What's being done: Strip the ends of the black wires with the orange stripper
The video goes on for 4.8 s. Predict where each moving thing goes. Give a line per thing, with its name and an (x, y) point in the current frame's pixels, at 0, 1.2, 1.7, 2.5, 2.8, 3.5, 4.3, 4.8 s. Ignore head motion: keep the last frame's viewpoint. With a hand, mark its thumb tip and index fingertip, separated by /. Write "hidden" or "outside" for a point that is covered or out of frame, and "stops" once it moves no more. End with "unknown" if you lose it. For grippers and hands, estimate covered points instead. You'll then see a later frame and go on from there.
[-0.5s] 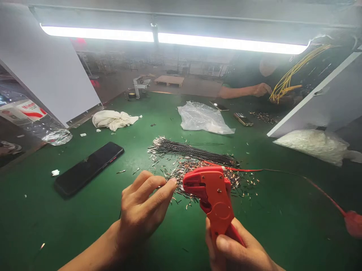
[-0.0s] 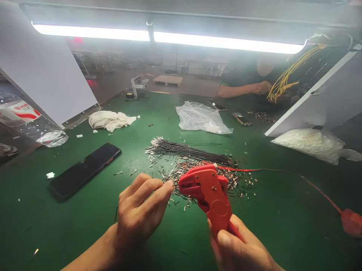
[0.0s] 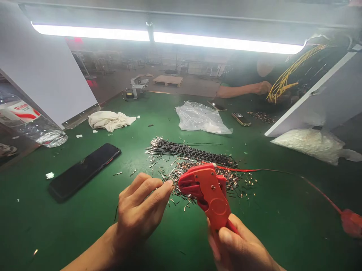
orange and red wire stripper: (215, 204) (211, 196) (209, 197) (215, 194) (201, 205) (191, 234) stops
single thin black wire: (117, 211) (122, 206) (124, 205) (117, 214) (117, 215) (137, 203) (144, 209) (140, 208)
left hand: (167, 187)/(173, 187) (172, 187)/(175, 191) (172, 185)/(173, 190) (166, 187)/(176, 185) (167, 191)/(176, 189) (182, 201)/(190, 203) (190, 215)/(196, 216) (185, 213)/(191, 215)
right hand: (220, 233)/(212, 257) (223, 217)/(200, 228) (221, 219)/(198, 232) (215, 215)/(214, 204) (213, 225)/(212, 206) (217, 206)/(210, 189) (212, 206)/(208, 212) (222, 193)/(217, 195)

